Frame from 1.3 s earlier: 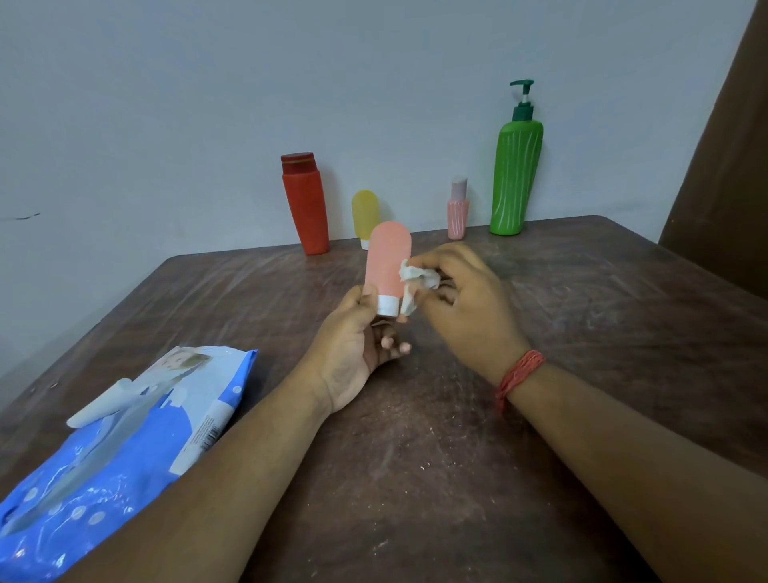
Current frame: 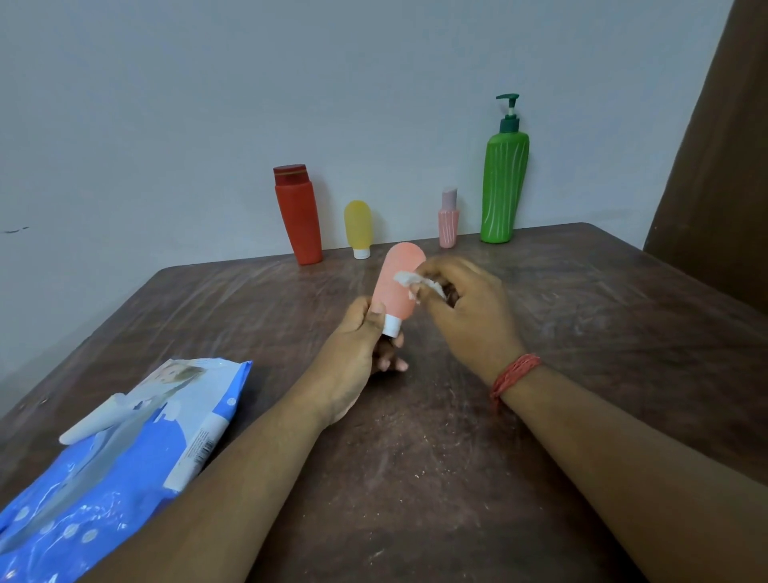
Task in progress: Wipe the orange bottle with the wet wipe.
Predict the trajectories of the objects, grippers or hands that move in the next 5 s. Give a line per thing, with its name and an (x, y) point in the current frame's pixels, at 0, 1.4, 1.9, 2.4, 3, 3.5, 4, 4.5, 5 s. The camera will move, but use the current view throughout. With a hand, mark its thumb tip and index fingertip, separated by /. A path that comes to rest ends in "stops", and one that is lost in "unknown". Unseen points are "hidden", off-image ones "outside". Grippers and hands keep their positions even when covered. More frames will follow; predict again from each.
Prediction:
orange squeeze bottle with white cap: (397, 286) (412, 299) (414, 302) (416, 307) (399, 276) (429, 298) (389, 270) (382, 267) (380, 267)
crumpled white wet wipe: (418, 282) (408, 291) (430, 276) (415, 287) (408, 293) (445, 258) (401, 293) (390, 307) (402, 301)
left hand: (384, 302)/(401, 315) (395, 304)/(406, 321) (401, 314)/(405, 319) (404, 316)/(405, 320) (381, 306)/(397, 315) (399, 318)/(411, 327) (377, 300)/(395, 303) (369, 303)/(391, 297) (362, 302)/(367, 297)
right hand: (410, 276)/(419, 281) (418, 291)/(412, 284) (435, 279)/(433, 274) (427, 287)/(418, 283) (415, 297)/(415, 294) (461, 259)/(446, 249) (398, 295)/(405, 300) (391, 306)/(397, 307) (397, 300)/(399, 299)

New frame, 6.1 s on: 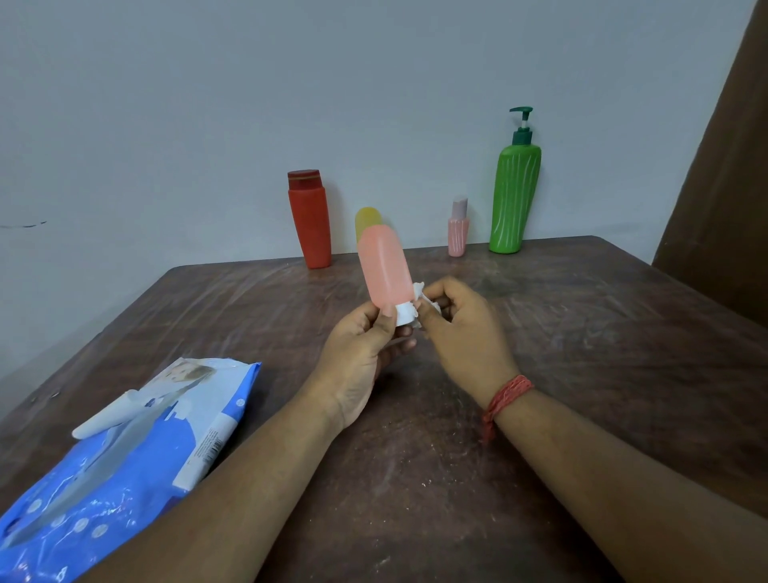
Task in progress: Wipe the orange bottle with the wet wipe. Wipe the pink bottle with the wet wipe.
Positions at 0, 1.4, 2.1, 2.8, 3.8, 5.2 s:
orange squeeze bottle with white cap: (386, 273) (379, 267) (408, 279) (410, 250) (416, 227) (415, 231)
pink ribbed bottle with lilac cap: (457, 228) (457, 228) (457, 228) (457, 228) (457, 228) (393, 275)
crumpled white wet wipe: (424, 297) (409, 312) (478, 270) (499, 262) (493, 267) (485, 269)
left hand: (394, 303)/(411, 299) (394, 298)/(398, 288) (407, 305)/(396, 308) (419, 275)/(390, 261) (420, 251)/(398, 239) (382, 298)/(371, 303)
right hand: (417, 297)/(416, 304) (409, 315)/(409, 315) (481, 268)/(491, 271) (502, 261)/(510, 264) (498, 266)/(500, 268) (489, 269)/(493, 260)

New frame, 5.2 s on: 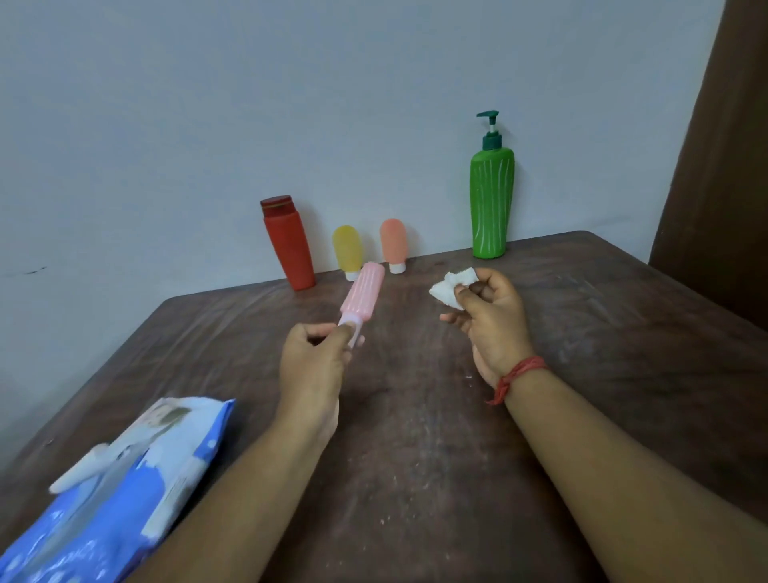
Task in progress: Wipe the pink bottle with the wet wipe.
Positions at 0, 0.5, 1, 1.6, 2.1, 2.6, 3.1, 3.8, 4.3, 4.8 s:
pink ribbed bottle with lilac cap: (360, 301) (363, 316) (379, 326) (385, 328) (385, 331) (385, 335) (390, 337) (393, 344) (390, 347) (385, 355)
crumpled white wet wipe: (452, 287) (386, 321) (389, 322) (413, 296) (408, 301) (401, 310) (408, 303) (393, 320) (387, 330) (375, 335)
left hand: (349, 325)/(339, 331) (358, 357)/(363, 344) (376, 357)/(367, 349) (377, 365)/(371, 350) (379, 362)/(368, 351) (381, 361)/(370, 350) (384, 365)/(371, 351) (381, 372)/(374, 360) (377, 373)/(372, 359) (372, 377)/(373, 356)
right hand: (457, 287)/(459, 278) (384, 318)/(384, 302) (400, 317)/(391, 303) (416, 301)/(408, 291) (414, 306)/(407, 293) (410, 311)/(400, 298) (415, 309)/(403, 294) (406, 323)/(391, 318) (403, 331)/(388, 328) (396, 345)/(378, 342)

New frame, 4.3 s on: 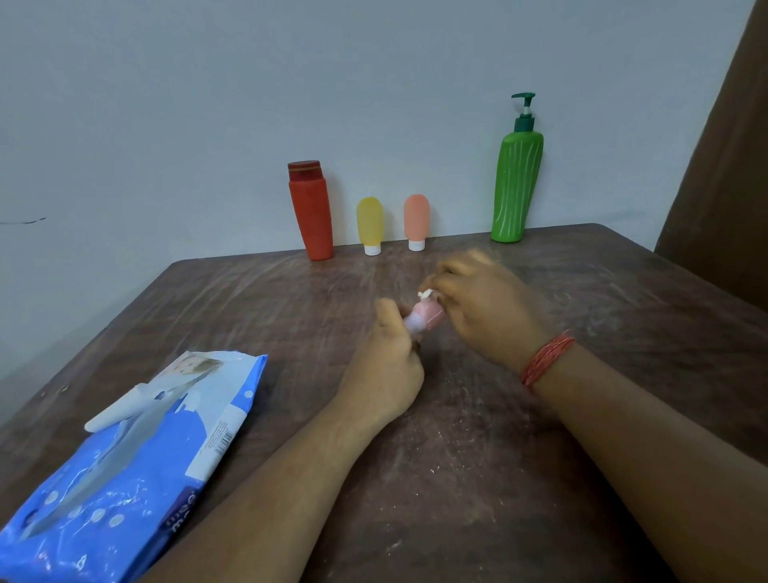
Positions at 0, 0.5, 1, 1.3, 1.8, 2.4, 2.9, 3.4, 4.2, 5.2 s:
pink ribbed bottle with lilac cap: (426, 314) (419, 321) (406, 321) (410, 309) (424, 301) (416, 297) (415, 291) (405, 282) (408, 280) (424, 285)
crumpled white wet wipe: (426, 295) (414, 299) (401, 298) (406, 294) (425, 279) (427, 273) (440, 276) (422, 293) (432, 287) (449, 271)
left hand: (413, 338)/(411, 322) (407, 341)/(411, 320) (407, 324)/(402, 317) (410, 318)/(402, 311) (415, 319)/(407, 308) (409, 309)/(403, 305) (409, 306)/(401, 305) (406, 310)/(393, 307) (407, 309)/(397, 305) (410, 316)/(415, 320)
right hand: (442, 296)/(427, 293) (435, 309)/(417, 306) (429, 314)/(416, 307) (435, 302)/(430, 296) (448, 282)/(445, 277) (444, 290)/(436, 278) (436, 283)/(432, 266) (427, 301)/(417, 282) (431, 295)/(425, 284) (448, 273)/(452, 269)

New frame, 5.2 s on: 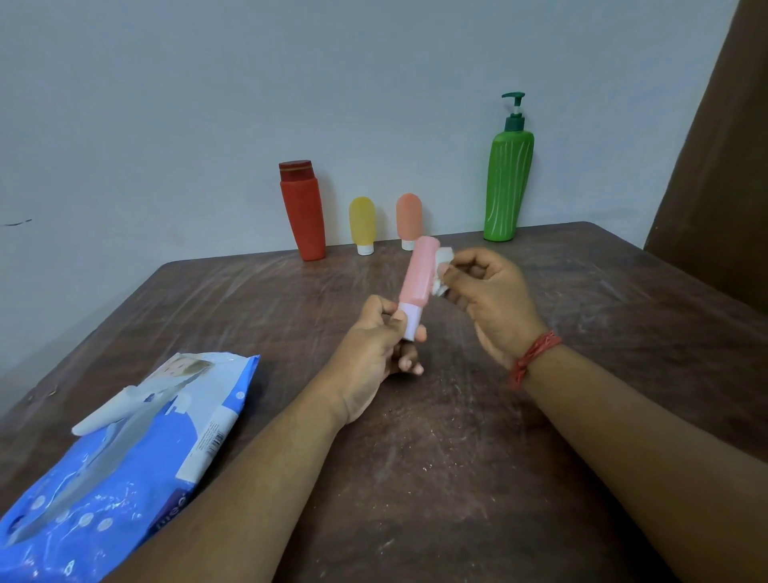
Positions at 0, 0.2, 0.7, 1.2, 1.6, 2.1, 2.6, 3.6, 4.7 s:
pink ribbed bottle with lilac cap: (416, 284) (421, 287) (410, 284) (394, 280) (404, 282) (409, 287) (422, 292) (413, 293) (417, 312)
crumpled white wet wipe: (442, 269) (450, 268) (433, 278) (416, 322) (426, 283) (431, 284) (451, 259) (431, 292) (426, 300)
left hand: (403, 315)/(407, 318) (406, 317)/(408, 319) (398, 312)/(403, 316) (406, 310)/(386, 309) (409, 318)/(389, 313) (415, 324)/(397, 318) (418, 329)/(406, 324) (415, 317)/(395, 318) (404, 322)/(402, 323)
right hand: (440, 271)/(444, 267) (445, 270)/(452, 268) (430, 278)/(438, 278) (412, 309)/(416, 307) (423, 282)/(428, 284) (429, 281)/(431, 277) (447, 259)/(456, 254) (426, 292)/(421, 285) (435, 297)/(428, 295)

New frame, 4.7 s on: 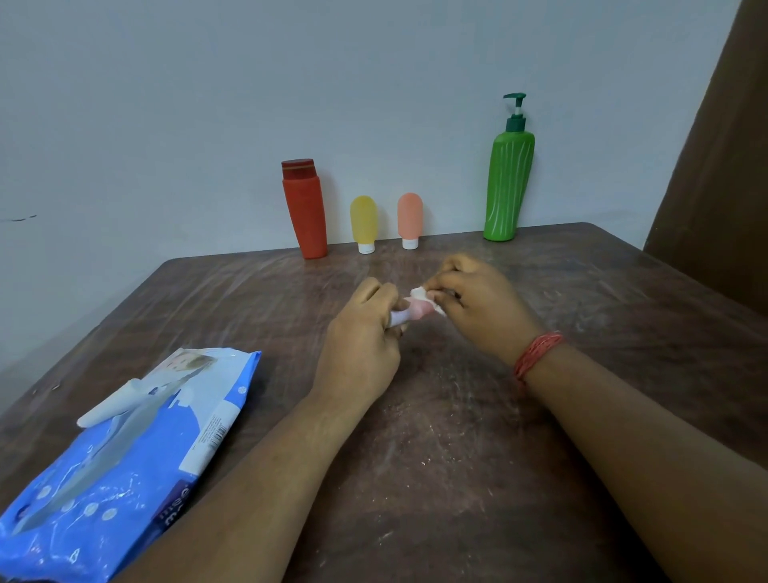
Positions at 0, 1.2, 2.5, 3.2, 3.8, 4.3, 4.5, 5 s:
pink ribbed bottle with lilac cap: (416, 310) (427, 287) (402, 274) (421, 281) (436, 293) (415, 287) (425, 294) (414, 293)
crumpled white wet wipe: (426, 298) (465, 270) (428, 272) (452, 245) (454, 248) (414, 266) (433, 264) (425, 279)
left hand: (404, 320)/(402, 320) (405, 312)/(395, 303) (387, 286)/(417, 297) (420, 309)/(421, 317) (422, 309)/(434, 323) (417, 297)/(426, 318) (422, 304)/(425, 320) (409, 305)/(406, 312)
right hand: (435, 295)/(428, 293) (466, 271)/(457, 264) (433, 272)/(429, 266) (462, 247)/(452, 240) (466, 249)/(452, 242) (429, 284)/(414, 278) (454, 273)/(428, 261) (448, 285)/(417, 279)

